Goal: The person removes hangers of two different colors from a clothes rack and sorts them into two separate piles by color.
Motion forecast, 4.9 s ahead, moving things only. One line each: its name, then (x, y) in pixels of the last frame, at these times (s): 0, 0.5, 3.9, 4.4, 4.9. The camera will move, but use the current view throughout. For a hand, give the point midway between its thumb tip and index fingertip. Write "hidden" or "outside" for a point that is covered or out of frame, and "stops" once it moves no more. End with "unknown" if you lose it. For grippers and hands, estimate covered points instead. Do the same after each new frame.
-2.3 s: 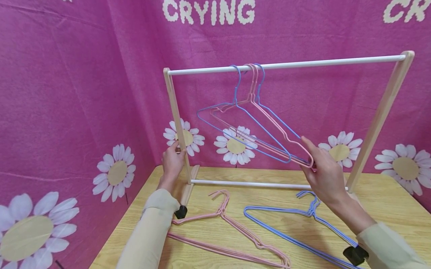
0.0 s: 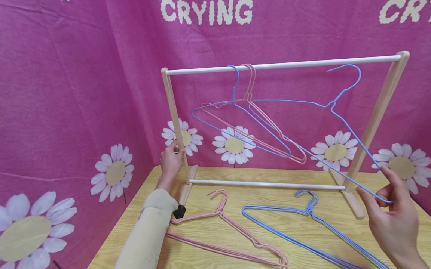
blue wire hanger: (322, 136) (338, 148) hidden (309, 231) (309, 231)
right hand: (366, 178) (384, 189) unknown

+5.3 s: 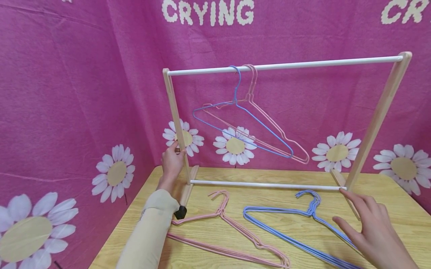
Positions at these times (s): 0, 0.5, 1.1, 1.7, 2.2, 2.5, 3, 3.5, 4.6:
pink wire hanger: (255, 126) (255, 126) (255, 126) (257, 126) (262, 126) (262, 126) (264, 126) (270, 125) (288, 137)
right hand: (333, 201) (320, 175) (301, 155) (296, 149) (302, 147) (301, 147) (302, 148) (310, 147) (331, 168)

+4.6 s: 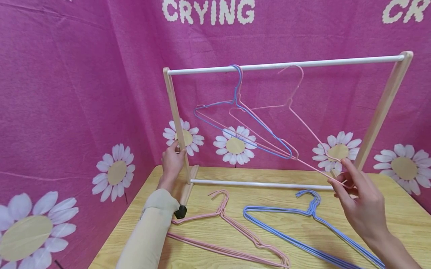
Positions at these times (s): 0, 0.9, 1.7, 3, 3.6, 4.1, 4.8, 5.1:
pink wire hanger: (289, 137) (285, 165) (244, 206) (226, 233) stops
right hand: (332, 168) (329, 192) (293, 222) (276, 247) (275, 247) (276, 240) (294, 183) (296, 165)

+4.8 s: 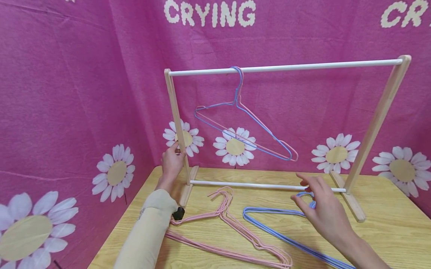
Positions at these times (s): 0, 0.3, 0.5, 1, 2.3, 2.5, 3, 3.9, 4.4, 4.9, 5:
pink wire hanger: (243, 127) (243, 127) (243, 127) (243, 127) (246, 127) (250, 128) (264, 122) (264, 148) (259, 168) (243, 201) (242, 207)
right hand: (294, 184) (296, 166) (294, 160) (288, 151) (284, 152) (287, 153) (297, 155) (301, 181) (295, 195) (285, 218) (284, 222)

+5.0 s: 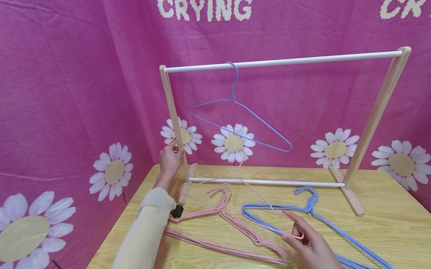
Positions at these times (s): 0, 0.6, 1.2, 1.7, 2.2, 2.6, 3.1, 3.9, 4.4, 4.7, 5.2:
pink wire hanger: (240, 204) (229, 224) (227, 230) stops
blue wire hanger: (237, 122) (237, 122) (237, 122) (237, 122) (237, 122) (237, 122) (237, 122) (235, 123) (239, 125) (248, 120) (259, 128)
right hand: (282, 218) (277, 231) (276, 244) (276, 240) (282, 201) (286, 176) (287, 152) (270, 143) (273, 144) (281, 145) (295, 156)

